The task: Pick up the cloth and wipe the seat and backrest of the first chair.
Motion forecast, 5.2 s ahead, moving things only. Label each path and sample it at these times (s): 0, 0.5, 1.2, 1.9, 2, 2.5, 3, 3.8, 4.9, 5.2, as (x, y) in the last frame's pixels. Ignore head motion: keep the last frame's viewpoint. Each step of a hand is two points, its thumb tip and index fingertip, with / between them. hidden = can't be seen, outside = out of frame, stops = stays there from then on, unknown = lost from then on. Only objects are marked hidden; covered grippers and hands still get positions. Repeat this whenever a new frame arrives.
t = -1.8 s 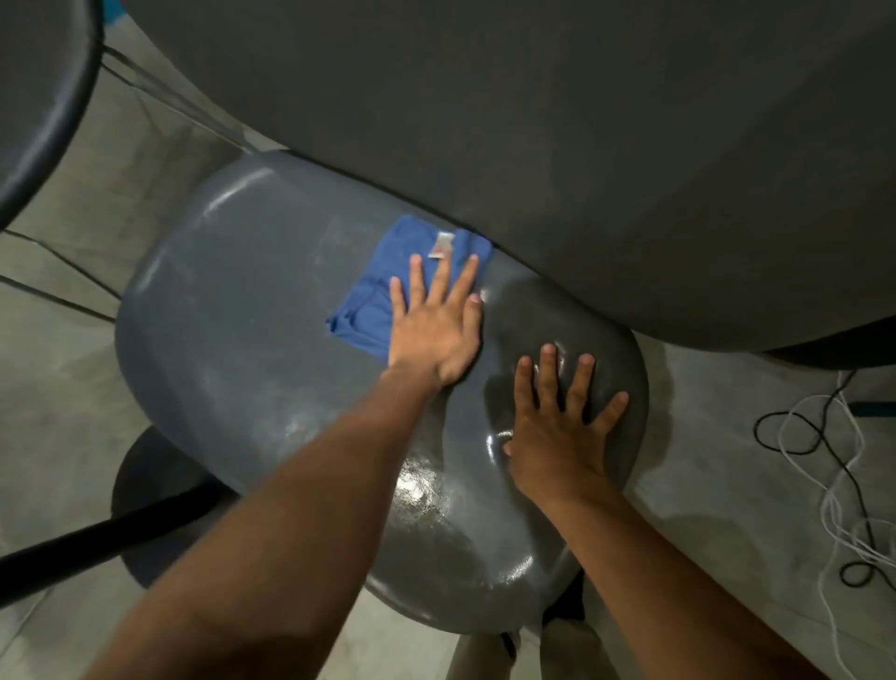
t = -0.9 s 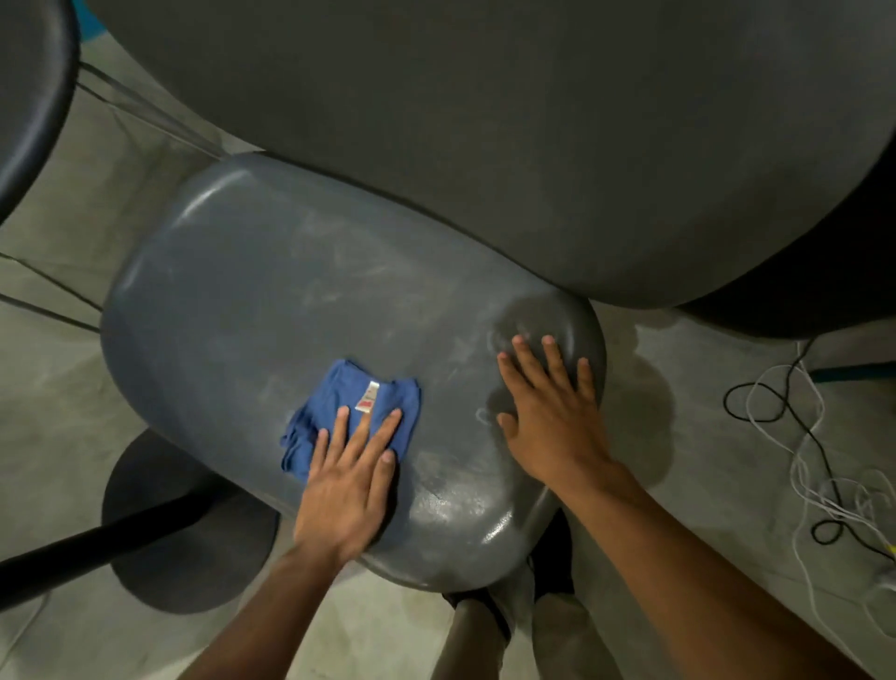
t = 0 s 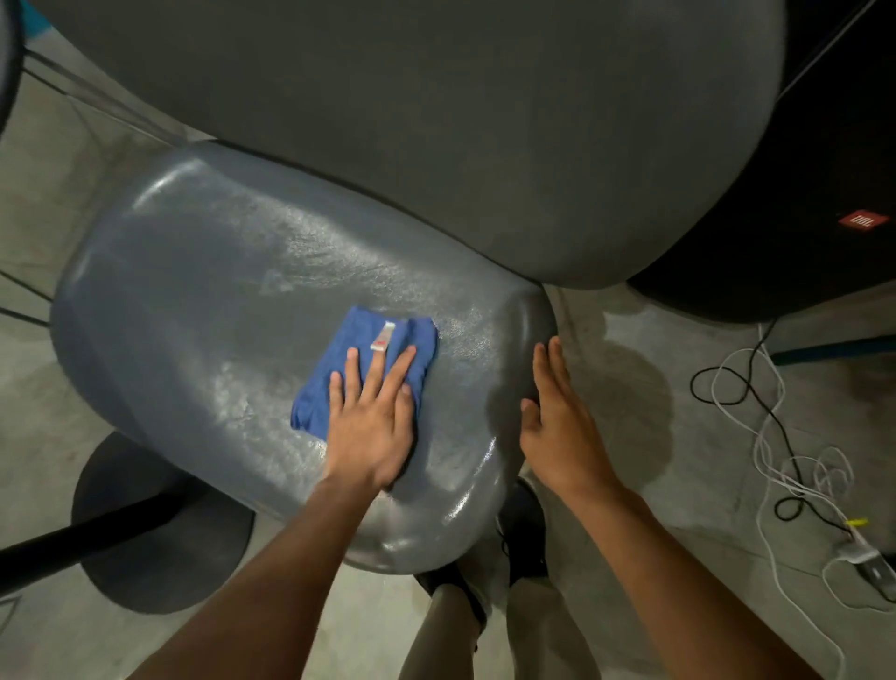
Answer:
blue cloth: (364, 362) (415, 420) (432, 455) (318, 479) (272, 504) hidden hidden hidden hidden hidden
left hand: (403, 386)/(405, 349) (447, 458)/(458, 413) (403, 410)/(397, 391) (233, 504)/(234, 492) (167, 534)/(177, 514) unknown
right hand: (525, 397)/(540, 339) (515, 384)/(511, 361) (464, 425)/(471, 418) (401, 486)/(388, 465) (364, 513)/(347, 488) unknown

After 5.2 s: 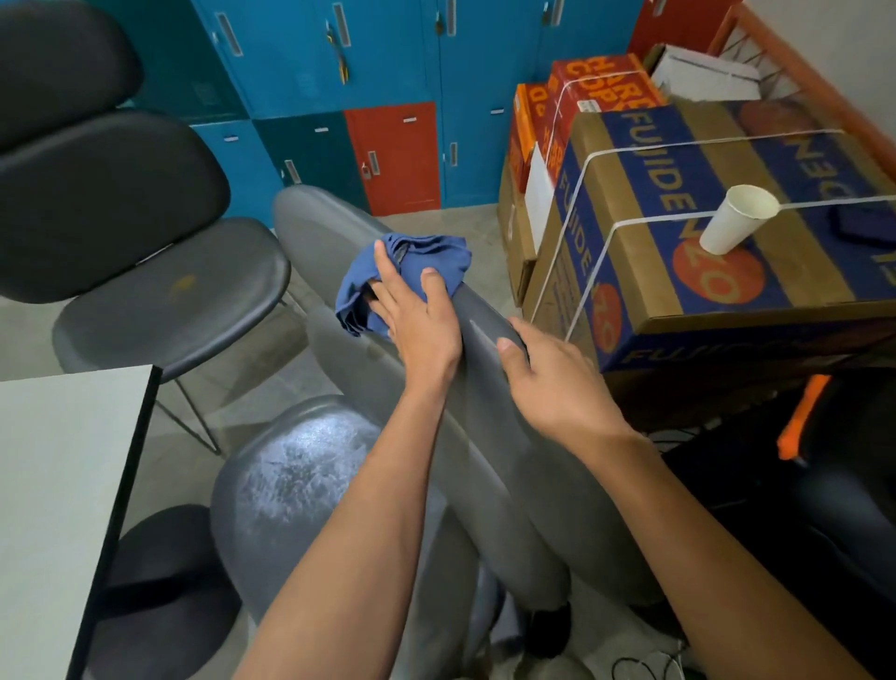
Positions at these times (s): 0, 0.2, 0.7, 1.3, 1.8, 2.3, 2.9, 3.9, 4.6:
blue cloth: (400, 278) (426, 296) (374, 266) (346, 260) (352, 261) (351, 241) (367, 291) (309, 239) (370, 332)
left hand: (424, 275)/(379, 250) (452, 314)/(407, 276) (393, 256)/(350, 248) (380, 270)/(357, 234) (386, 287)/(379, 245) (392, 263)/(381, 225) (407, 305)/(388, 269) (327, 232)/(302, 214) (376, 329)/(362, 310)
right hand: (503, 335)/(510, 308) (499, 333)/(505, 306) (476, 317)/(488, 294) (460, 312)/(482, 295) (469, 324)/(441, 275) (469, 331)/(441, 279) (468, 345)/(442, 282) stops

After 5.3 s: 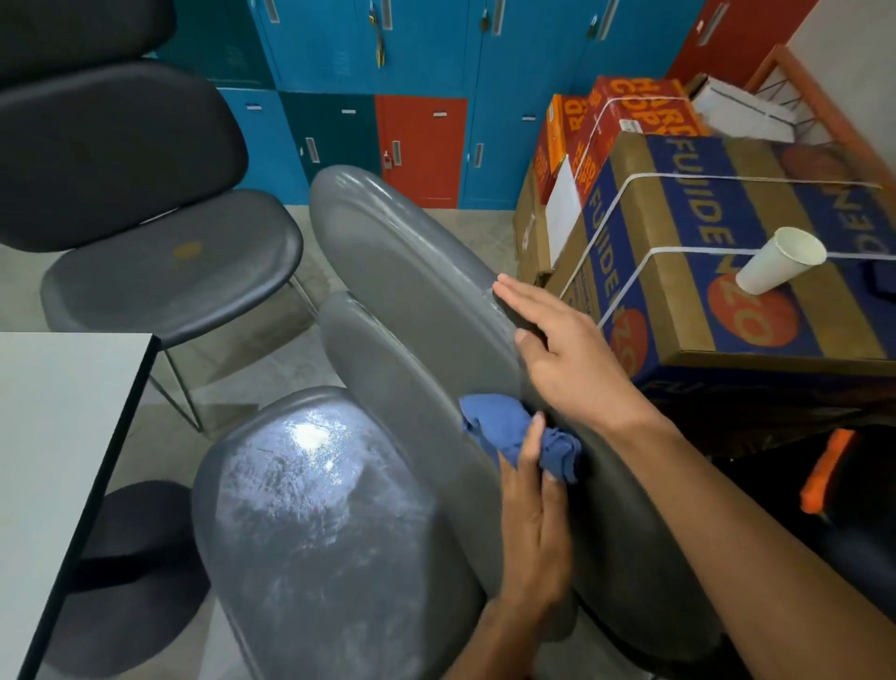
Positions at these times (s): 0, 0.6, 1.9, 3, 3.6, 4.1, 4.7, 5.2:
blue cloth: (515, 430) (579, 449) (604, 562) (495, 425) (491, 368) (500, 338) (506, 516) outside
left hand: (556, 462)/(539, 413) (626, 489)/(629, 436) (633, 565)/(607, 505) (511, 412)/(483, 379) (523, 373)/(511, 325) (554, 361)/(542, 317) (502, 543)/(530, 491) outside
right hand: (524, 332)/(497, 282) (641, 468)/(615, 404) (732, 653)/(698, 551) (681, 611)/(697, 529) (625, 529)/(658, 454) (636, 534)/(659, 457) (618, 639)/(623, 565) outside

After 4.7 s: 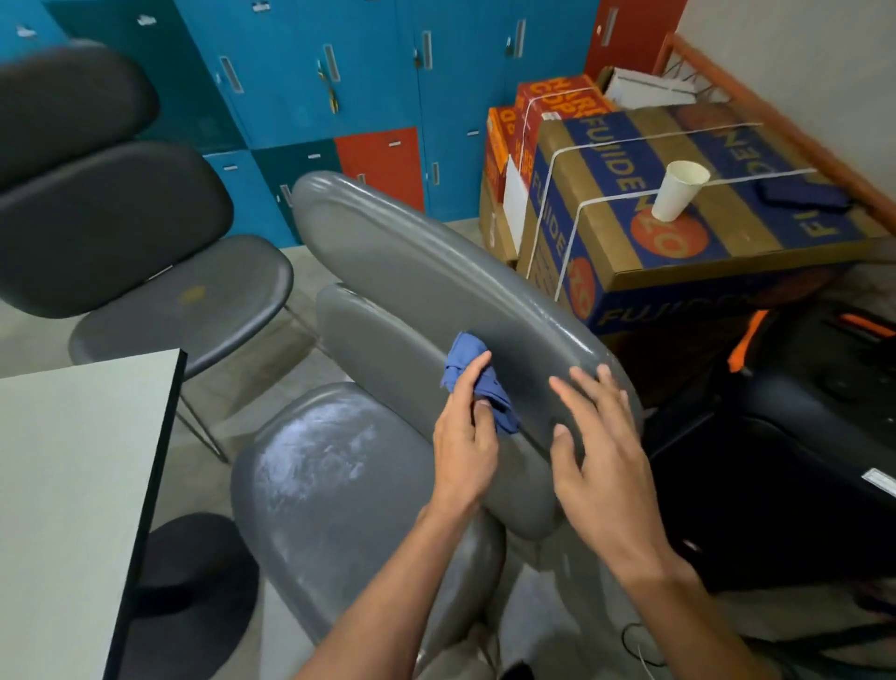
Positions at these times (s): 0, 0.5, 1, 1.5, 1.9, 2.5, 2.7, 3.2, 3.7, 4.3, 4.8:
blue cloth: (476, 379) (459, 527) (418, 590) (354, 507) (342, 450) (403, 363) (411, 354) (351, 307) (340, 298) (349, 364) (368, 358)
left hand: (478, 402)/(488, 354) (427, 579)/(453, 482) (376, 580)/(377, 552) (324, 502)/(326, 493) (319, 441)/(320, 435) (384, 355)/(383, 348) (431, 370)/(414, 341) (362, 306)/(342, 291) (349, 304)/(336, 286) (344, 353)/(343, 354) (373, 355)/(364, 353)
right hand: (562, 429)/(554, 376) (482, 554)/(476, 532) (451, 574)/(442, 561) (386, 504)/(382, 497) (361, 452)/(362, 446) (423, 368)/(424, 360) (440, 372)/(444, 358) (432, 401)/(446, 371) (428, 398)/(449, 364) (440, 394)/(451, 363) (447, 394)/(450, 364)

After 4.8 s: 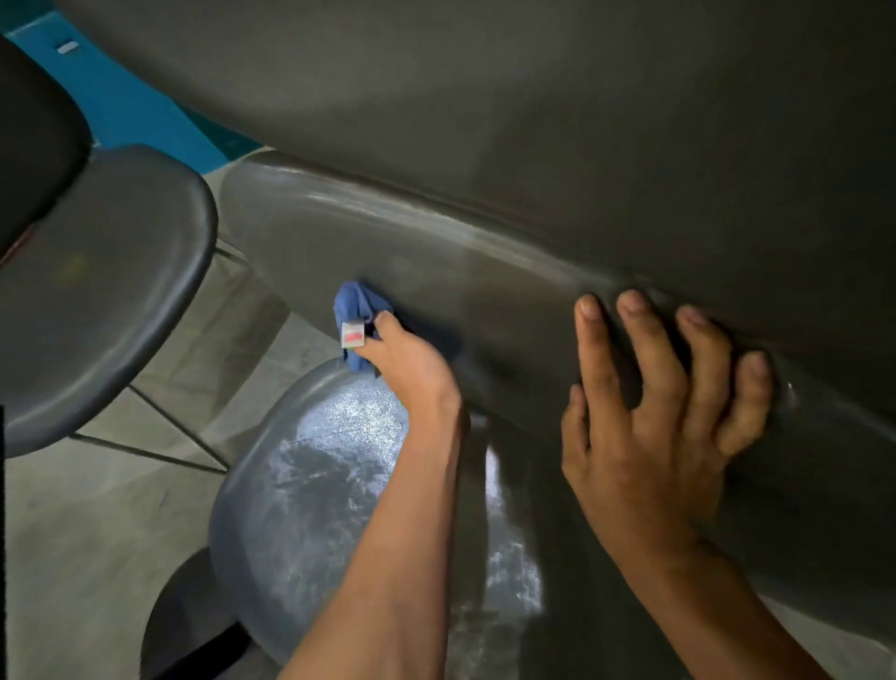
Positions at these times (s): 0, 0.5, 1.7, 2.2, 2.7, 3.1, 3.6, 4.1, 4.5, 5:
blue cloth: (372, 320) (450, 390) (716, 394) outside (888, 495) (877, 496) (891, 513) (879, 500) outside (863, 481)
left hand: (382, 311)/(363, 310) (456, 395)/(462, 391) (761, 460)/(771, 418) (864, 576)/outside (861, 445)/(864, 392) (825, 469)/(872, 400) (811, 470)/(752, 436) (844, 418)/(818, 421) (844, 432)/(829, 433) (526, 332)/(495, 290)
right hand: (597, 376)/(612, 306) (615, 369)/(614, 304) outside outside (886, 545)/outside outside outside (895, 514)/outside (767, 497)/outside (824, 492)/outside

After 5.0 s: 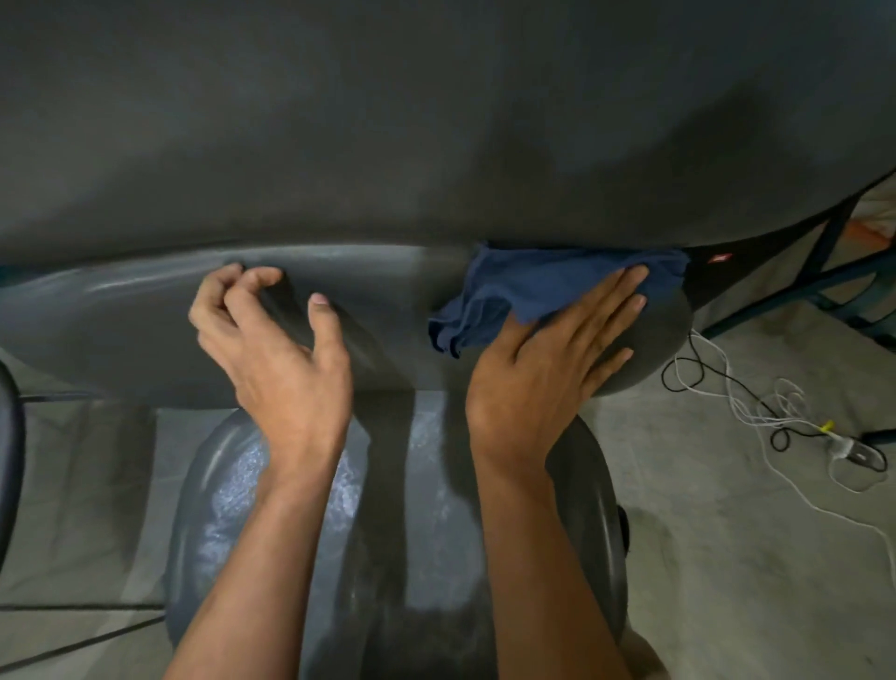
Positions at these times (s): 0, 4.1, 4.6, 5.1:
blue cloth: (543, 287) hidden (568, 390) (526, 423)
left hand: (318, 305)/(281, 287) (431, 442)/(422, 426) (459, 418)/(455, 409) (520, 444)/(545, 424)

